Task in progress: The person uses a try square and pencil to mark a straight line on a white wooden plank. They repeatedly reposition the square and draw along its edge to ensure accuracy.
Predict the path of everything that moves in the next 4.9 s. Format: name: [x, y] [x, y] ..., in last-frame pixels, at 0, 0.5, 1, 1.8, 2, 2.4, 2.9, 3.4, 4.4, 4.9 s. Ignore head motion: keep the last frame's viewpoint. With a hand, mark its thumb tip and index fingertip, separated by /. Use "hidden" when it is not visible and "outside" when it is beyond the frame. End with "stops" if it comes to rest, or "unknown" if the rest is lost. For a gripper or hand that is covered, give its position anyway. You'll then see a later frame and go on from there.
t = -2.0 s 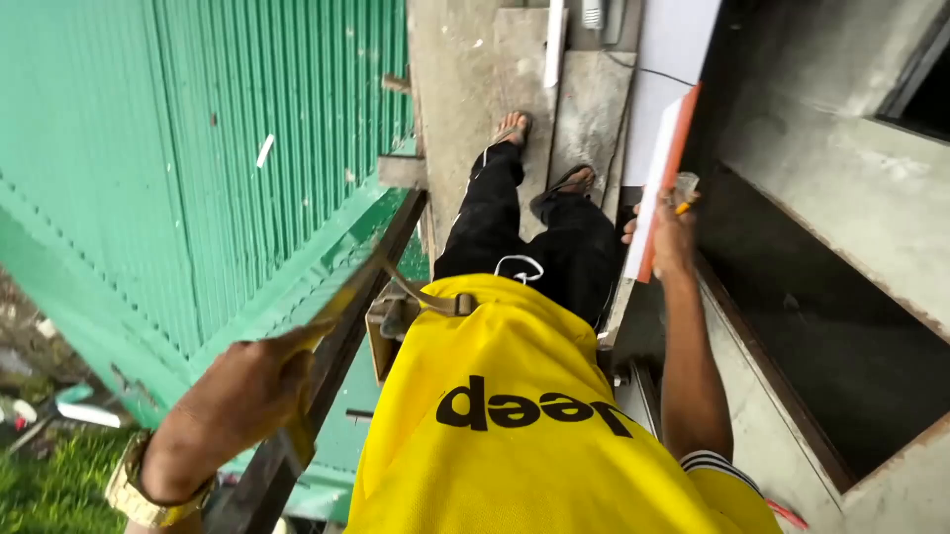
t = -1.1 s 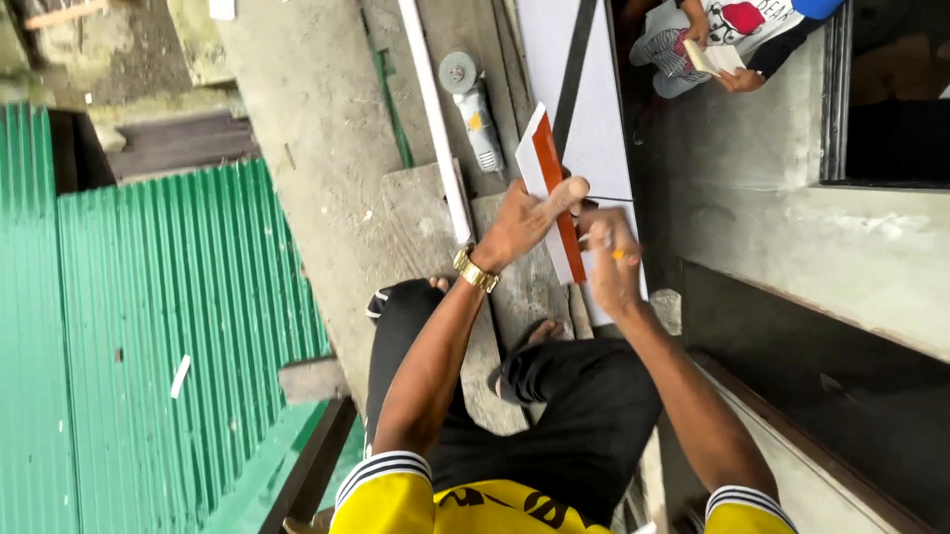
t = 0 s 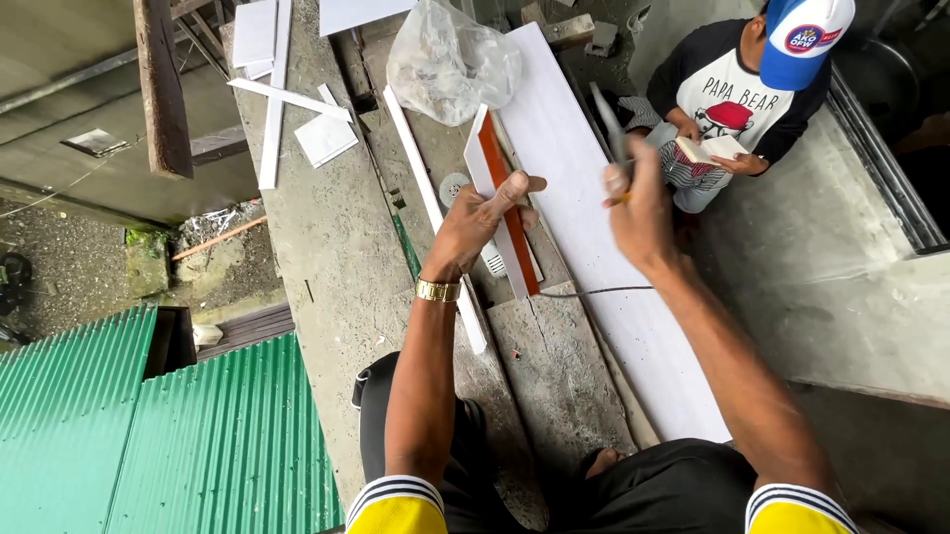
white and orange trim plank: [502, 203] [526, 229] [547, 238] [551, 244] [551, 245] [550, 249] [553, 249] [545, 248] [565, 260] [565, 261]
metal try square: [612, 131] [599, 87] [482, 184] [491, 176] [494, 174] [482, 185] [491, 180] [485, 181] [498, 186] [495, 186]
yellow pencil: [617, 199] [735, 191] [621, 228] [627, 227] [629, 226] [623, 223] [619, 234] [657, 186] [635, 191] [631, 194]
left hand: [522, 179]/[533, 192] [541, 170]/[550, 154] [569, 178]/[573, 175] [579, 167]/[580, 198] [579, 170]/[575, 194] [578, 172]/[577, 208] [572, 171]/[576, 197] [575, 173]/[566, 209] [605, 190]/[592, 234] [600, 204]/[594, 238]
right hand: [611, 171]/[619, 142] [708, 142]/[692, 137] [594, 191]/[581, 192] [597, 191]/[591, 198] [599, 189]/[595, 198] [594, 191]/[586, 197] [590, 198]/[583, 201] [636, 173]/[634, 193] [626, 190]/[634, 181] [623, 191]/[629, 183]

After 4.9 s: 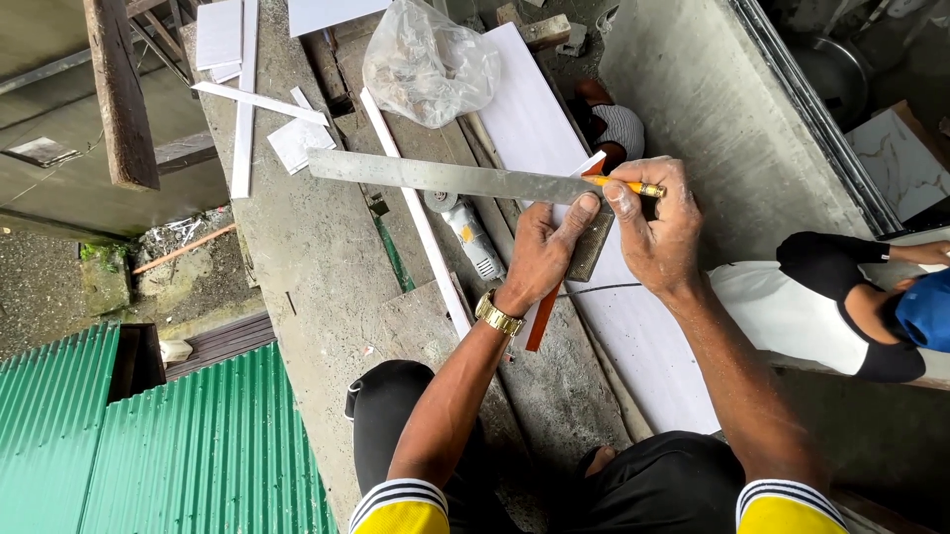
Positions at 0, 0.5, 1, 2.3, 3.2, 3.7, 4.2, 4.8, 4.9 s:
white and orange trim plank: [561, 255] [564, 255] [565, 255] [565, 251] [568, 203] [527, 261] [512, 254] [561, 257] [557, 259]
metal try square: [487, 181] [492, 180] [497, 179] [592, 147] [593, 170] [579, 181] [565, 177] [595, 185] [600, 185]
left hand: [595, 196]/[589, 231] [601, 189]/[595, 222] [601, 193]/[590, 226] [586, 187]/[578, 183] [555, 180]/[562, 195] [503, 215]/[516, 197] [505, 226]/[517, 168] [549, 236]/[567, 202] [545, 240]/[569, 191]
right hand: [618, 182]/[622, 174] [618, 182]/[622, 176] [626, 181]/[632, 176] [651, 186]/[644, 185] [562, 232]/[581, 207] [559, 236]/[557, 206] [558, 231]/[555, 217] [576, 200]/[563, 192] [584, 196]/[572, 197]

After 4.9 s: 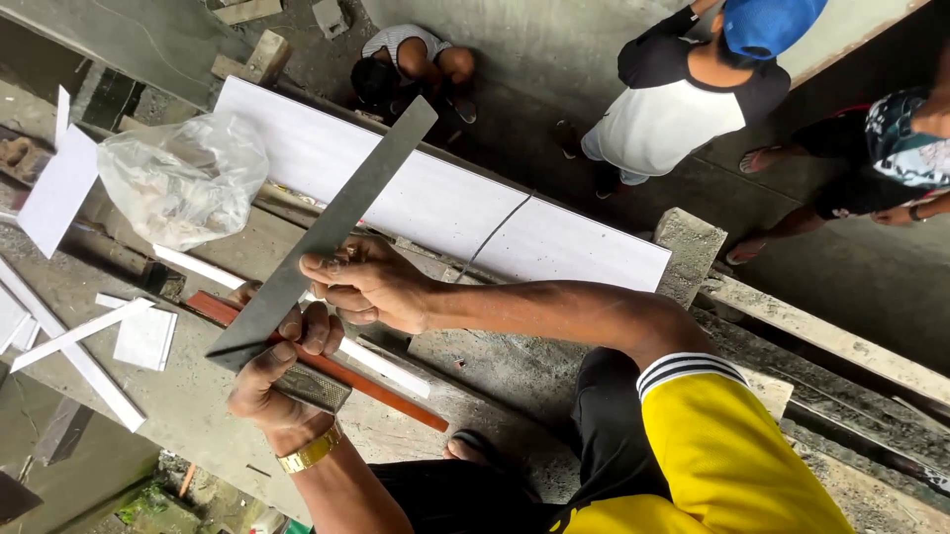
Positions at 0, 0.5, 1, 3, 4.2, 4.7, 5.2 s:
white and orange trim plank: [318, 360] [322, 357] [320, 360] hidden [293, 346] [293, 336] [303, 339]
metal try square: [309, 255] [313, 257] [303, 259] hidden [239, 272] [243, 261] [229, 262]
left hand: [291, 357]/[271, 298] [309, 347]/[275, 291] [299, 347]/[277, 308] [326, 252]/[324, 249] [241, 355]/[239, 346] [241, 343]/[235, 336] [229, 352]/[229, 338]
right hand: [312, 269]/[304, 279] [312, 264]/[316, 276] [319, 258]/[330, 280] [447, 351]/[446, 357] [417, 388]/[410, 363] [410, 406]/[416, 372] [429, 407]/[412, 385]

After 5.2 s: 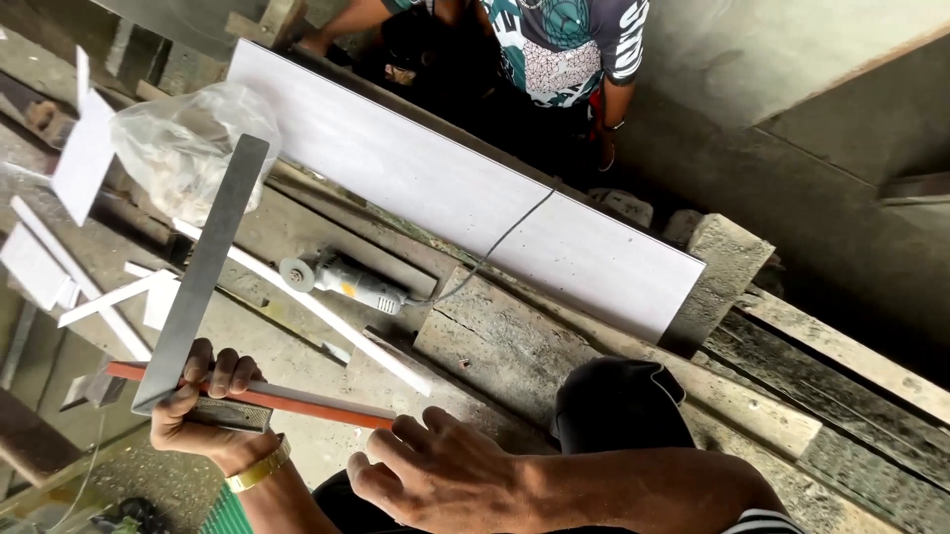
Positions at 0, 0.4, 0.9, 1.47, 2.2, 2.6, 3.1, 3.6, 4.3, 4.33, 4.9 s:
white and orange trim plank: [260, 395] [272, 388] [270, 392] [354, 381] [352, 381] [349, 375] [350, 380] [354, 389] [368, 399] [369, 399] [379, 403]
metal try square: [193, 300] [195, 289] [207, 291] [370, 299] [365, 293] [354, 298] [355, 302] [365, 302] [386, 311] [389, 312] [403, 317]
left hand: [192, 396]/[191, 382] [196, 386]/[193, 372] [206, 386]/[204, 371] [351, 367]/[338, 321] [341, 366]/[327, 317] [348, 362]/[322, 345] [342, 364]/[325, 350] [344, 372]/[332, 323] [371, 372]/[353, 344] [375, 372]/[356, 349] [386, 380]/[373, 359]
right hand: [380, 484]/[365, 459] [400, 466]/[371, 451] [379, 480]/[375, 456] [388, 436]/[375, 425] [387, 442]/[373, 428] [380, 463]/[383, 427] [375, 449]/[381, 435] [390, 440]/[373, 429] [392, 440]/[372, 422] [389, 440]/[372, 422] [397, 442]/[376, 409]

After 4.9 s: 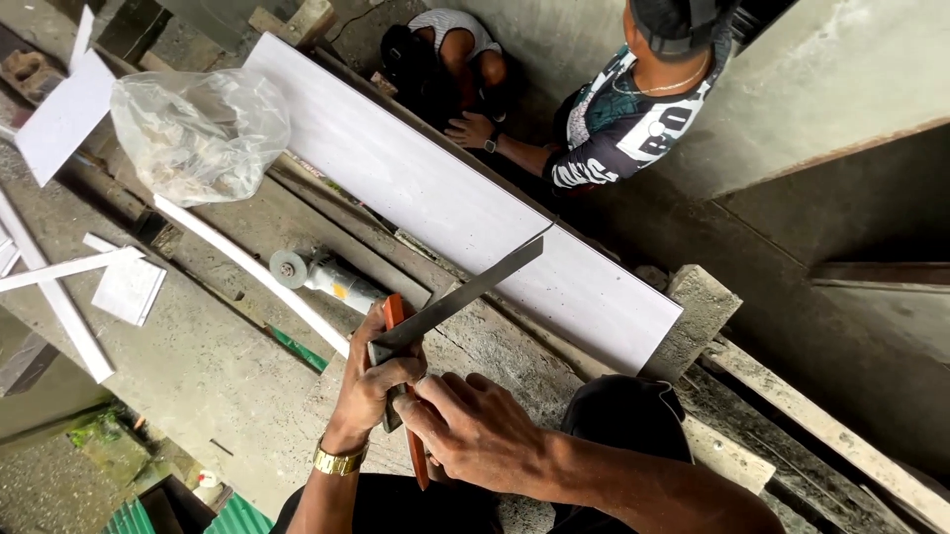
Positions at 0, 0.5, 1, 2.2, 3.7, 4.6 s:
white and orange trim plank: [407, 392] [418, 386] [402, 377] [368, 411] [376, 419] [374, 423]
metal try square: [442, 307] [439, 297] [414, 287] [405, 319] [413, 327] [414, 327]
left hand: [418, 368]/[408, 345] [419, 351]/[418, 336] [402, 354]/[394, 312] [354, 386]/[358, 338] [358, 397]/[362, 341] [359, 401]/[369, 345]
right hand: [416, 435]/[404, 397] [454, 390]/[427, 366] [449, 320]/[398, 274] [386, 329]/[393, 315] [391, 333]/[394, 329] [399, 338]/[395, 331]

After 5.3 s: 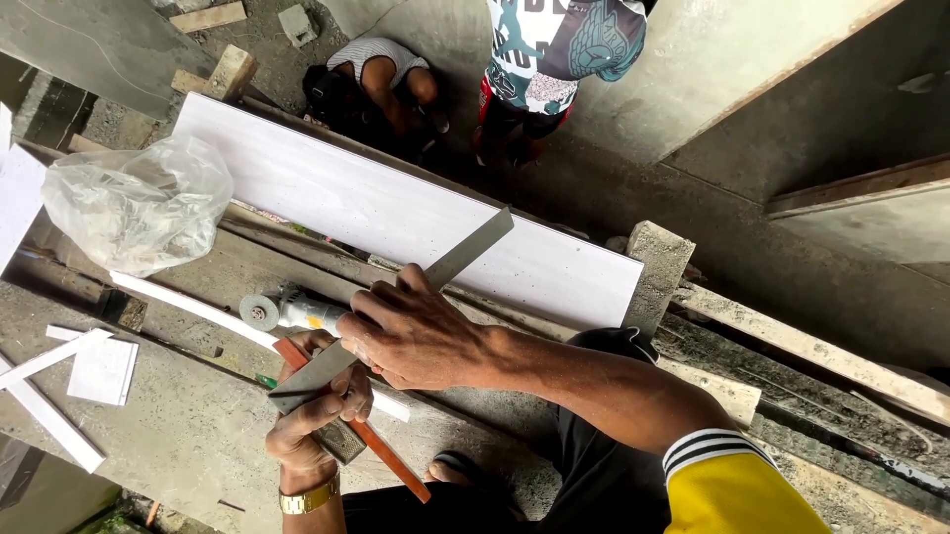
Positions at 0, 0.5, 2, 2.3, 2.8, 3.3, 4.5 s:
white and orange trim plank: [353, 421] [354, 419] [355, 420] [351, 427] [357, 421] [349, 430] [378, 411]
metal try square: [376, 323] [378, 324] [366, 334] [365, 335] [367, 334] [354, 337] [391, 310]
yellow pencil: hidden hidden hidden hidden hidden [411, 301] [379, 336]
left hand: [335, 400]/[335, 352] [337, 401]/[339, 349] [374, 377]/[360, 357] [370, 384]/[355, 367] [372, 375]/[362, 362] [361, 380]/[353, 369] [376, 379]/[374, 340]
right hand: [362, 333]/[359, 333] [367, 335]/[361, 334] [377, 321]/[385, 321] [375, 324]/[385, 326] [371, 323]/[376, 324] [374, 297]/[386, 300] [361, 356]/[350, 332]

